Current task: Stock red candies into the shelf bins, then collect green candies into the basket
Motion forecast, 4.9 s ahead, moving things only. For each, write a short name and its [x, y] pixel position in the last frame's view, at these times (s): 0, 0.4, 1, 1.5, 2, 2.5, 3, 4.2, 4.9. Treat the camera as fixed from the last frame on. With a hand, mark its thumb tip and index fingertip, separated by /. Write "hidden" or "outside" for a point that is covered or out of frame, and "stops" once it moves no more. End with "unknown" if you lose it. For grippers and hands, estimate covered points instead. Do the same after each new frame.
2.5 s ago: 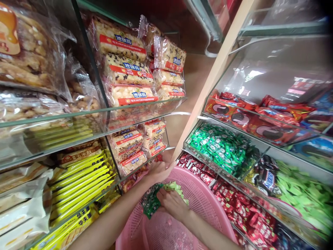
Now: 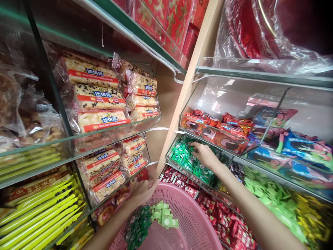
pink plastic basket: [165, 229] [166, 232] [166, 232] [164, 228] [162, 227] [163, 228] [163, 229] [156, 249] outside
small bunch of dark green candies: hidden hidden hidden hidden hidden hidden [185, 151] [154, 203] [134, 222]
right hand: [193, 152]/[190, 145] [191, 152]/[186, 147] [187, 156]/[189, 154] [185, 165]/[185, 160] [183, 164]/[181, 156] [183, 161]/[182, 156] [184, 157]/[183, 151] [154, 207]/[154, 204] [139, 235]/[136, 233]

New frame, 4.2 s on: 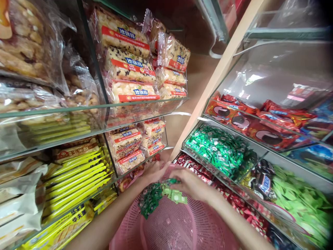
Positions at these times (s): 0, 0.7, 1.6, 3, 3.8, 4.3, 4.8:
small bunch of dark green candies: [170, 182] [149, 194] hidden hidden hidden hidden hidden
right hand: [170, 185]/[170, 183] [154, 204]/[151, 202] [152, 209]/[150, 199] [145, 227]/[149, 222] [158, 186]/[155, 187] [161, 194]/[160, 195] [162, 193]/[162, 197]

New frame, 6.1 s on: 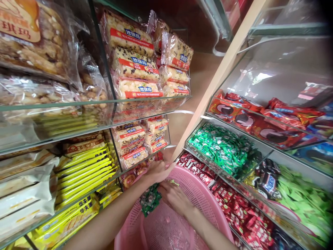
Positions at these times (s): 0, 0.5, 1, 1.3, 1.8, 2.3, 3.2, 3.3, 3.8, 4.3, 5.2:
pink plastic basket: [173, 218] [173, 217] [172, 217] [173, 217] [178, 211] [189, 216] [179, 202] [176, 200] [179, 200] [180, 202] [181, 202]
left hand: [175, 163]/[168, 169] [176, 163]/[168, 170] [175, 163]/[168, 170] [175, 163]/[168, 169] [179, 165]/[177, 167] [191, 171]/[191, 167] [177, 162]/[171, 164] [175, 162]/[170, 163] [175, 162]/[169, 163] [173, 164]/[168, 165] [174, 165]/[168, 167]
right hand: [162, 193]/[162, 195] [166, 197]/[164, 200] [164, 195]/[162, 198] [162, 211]/[160, 214] [175, 201]/[170, 202] [224, 203]/[220, 188] [217, 191]/[212, 185] [225, 177]/[217, 173] [216, 155]/[223, 153] [227, 154]/[222, 150] [223, 148]/[221, 146]

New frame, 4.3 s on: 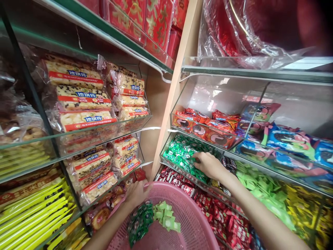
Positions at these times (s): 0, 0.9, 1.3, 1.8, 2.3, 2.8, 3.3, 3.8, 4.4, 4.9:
pink plastic basket: [162, 228] [163, 229] [162, 231] [164, 232] [163, 230] [161, 242] [158, 246] [155, 248] [156, 247] [156, 243]
right hand: [195, 163]/[192, 159] [192, 157]/[190, 156] [192, 159]/[190, 157] [193, 159]/[190, 154] [190, 156]/[186, 151] [191, 157]/[187, 154] [150, 212]/[147, 214] [144, 218]/[142, 218] [145, 225]/[143, 215] [144, 223]/[143, 212]

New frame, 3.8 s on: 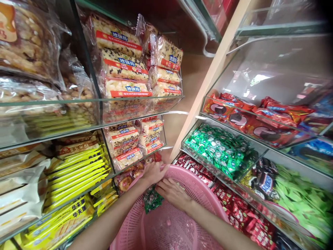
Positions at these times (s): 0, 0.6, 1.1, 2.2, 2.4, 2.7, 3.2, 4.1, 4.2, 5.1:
pink plastic basket: [170, 217] [171, 217] [171, 214] [174, 212] stops
right hand: [161, 192]/[159, 191] [161, 198]/[160, 189] [161, 196]/[161, 187] [215, 154]/[214, 154] [217, 149]/[213, 148] [215, 146]/[213, 148] [212, 151]/[211, 149] [208, 149]/[206, 143] [208, 150]/[207, 143] [205, 147]/[205, 143]

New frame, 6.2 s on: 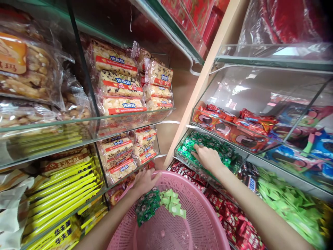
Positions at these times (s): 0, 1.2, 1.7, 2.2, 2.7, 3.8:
pink plastic basket: [168, 222] [167, 221] [167, 225] [162, 230] [163, 230] [164, 232]
left hand: [160, 173]/[155, 175] [160, 173]/[154, 174] [161, 171]/[156, 175] [159, 166]/[155, 180] [161, 169]/[156, 180] [165, 172]/[158, 183]
right hand: [193, 152]/[196, 151] [191, 152]/[190, 151] [192, 149]/[192, 147] [153, 193]/[149, 193] [152, 194]/[147, 192] [158, 197]/[151, 196]

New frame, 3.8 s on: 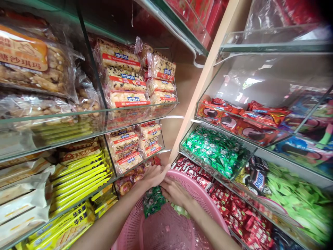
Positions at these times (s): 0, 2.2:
right hand: [164, 189]/[157, 188] [202, 140]/[204, 142]

